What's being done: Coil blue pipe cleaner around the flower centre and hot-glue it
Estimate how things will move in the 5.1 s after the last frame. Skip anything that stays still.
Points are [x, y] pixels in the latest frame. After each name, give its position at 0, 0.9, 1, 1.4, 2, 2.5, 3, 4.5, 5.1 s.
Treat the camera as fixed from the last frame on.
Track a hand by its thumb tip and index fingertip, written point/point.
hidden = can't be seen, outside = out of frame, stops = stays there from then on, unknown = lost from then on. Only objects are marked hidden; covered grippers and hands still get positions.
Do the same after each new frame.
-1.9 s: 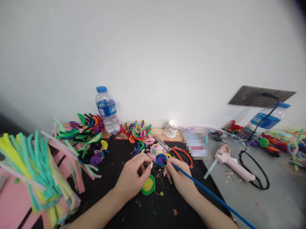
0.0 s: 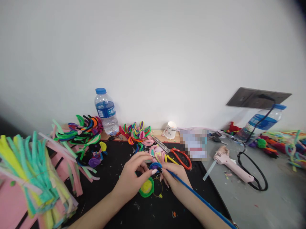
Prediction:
left hand: [153, 169]/[156, 162] [154, 172]/[156, 168] stops

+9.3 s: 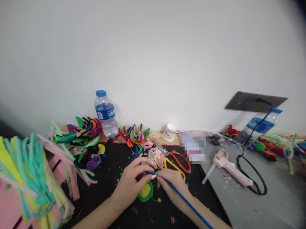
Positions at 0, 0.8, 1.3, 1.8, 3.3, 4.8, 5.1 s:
blue pipe cleaner with purple coiled flower centre: [152, 173] [151, 174] [151, 174] [155, 178] stops
left hand: [152, 174]/[155, 174] [153, 176]/[155, 176] [153, 175]/[155, 177] [155, 175]/[154, 176] [154, 171]/[150, 177] [156, 175]/[155, 172] [156, 176]/[156, 170]
right hand: [157, 176]/[157, 186] [157, 178]/[159, 189] [156, 177]/[159, 189] [161, 172]/[163, 186] [160, 173]/[161, 186] [163, 168]/[163, 181] [163, 167]/[164, 180]

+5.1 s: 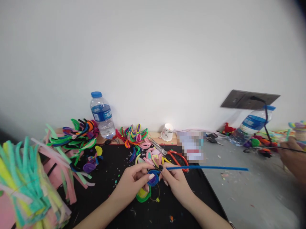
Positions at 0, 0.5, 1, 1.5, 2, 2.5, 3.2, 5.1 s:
blue pipe cleaner with purple coiled flower centre: [153, 177] [153, 179] [154, 184] [157, 199] [153, 193] [153, 200] [153, 199] [149, 174]
left hand: [154, 175]/[154, 170] [153, 176]/[151, 174] [155, 180]/[150, 184] [161, 193]/[153, 195] [156, 184]/[148, 184] [158, 191]/[150, 188] [157, 191]/[149, 189] [150, 169]/[143, 170]
right hand: [161, 167]/[162, 179] [161, 166]/[162, 181] [163, 166]/[164, 182] [160, 169]/[166, 186] [158, 174]/[158, 174] [158, 179]/[160, 180] [156, 179]/[161, 179] unknown

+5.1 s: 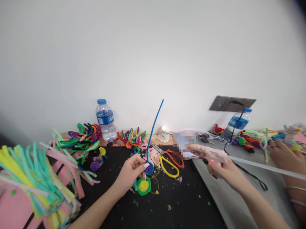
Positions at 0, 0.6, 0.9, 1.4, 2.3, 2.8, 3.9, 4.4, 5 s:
pink hot glue gun: hidden [173, 161] [173, 161] [173, 161] [174, 160] [174, 160] [174, 162] [175, 161] [180, 157]

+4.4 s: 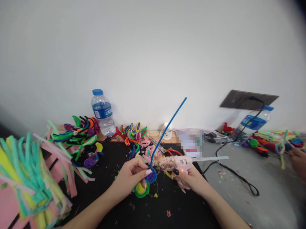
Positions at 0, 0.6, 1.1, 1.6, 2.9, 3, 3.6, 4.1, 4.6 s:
blue pipe cleaner with purple coiled flower centre: [151, 175] [151, 174] [149, 172] [150, 174] [148, 167] [148, 167] [146, 164] stops
pink hot glue gun: [179, 165] [185, 160] [213, 170] [224, 163] [230, 168] stops
left hand: [152, 170]/[144, 171] [151, 170]/[143, 171] [149, 167]/[142, 169] [151, 169]/[143, 171] [147, 163]/[144, 161] [147, 162]/[145, 160] [146, 160]/[144, 158] stops
right hand: [174, 170]/[174, 173] [178, 166]/[177, 167] [212, 174]/[210, 165] [228, 167]/[227, 160] [169, 155]/[168, 161] [169, 155]/[168, 161] [165, 159]/[166, 167] [162, 164]/[162, 171] [158, 169]/[157, 174]

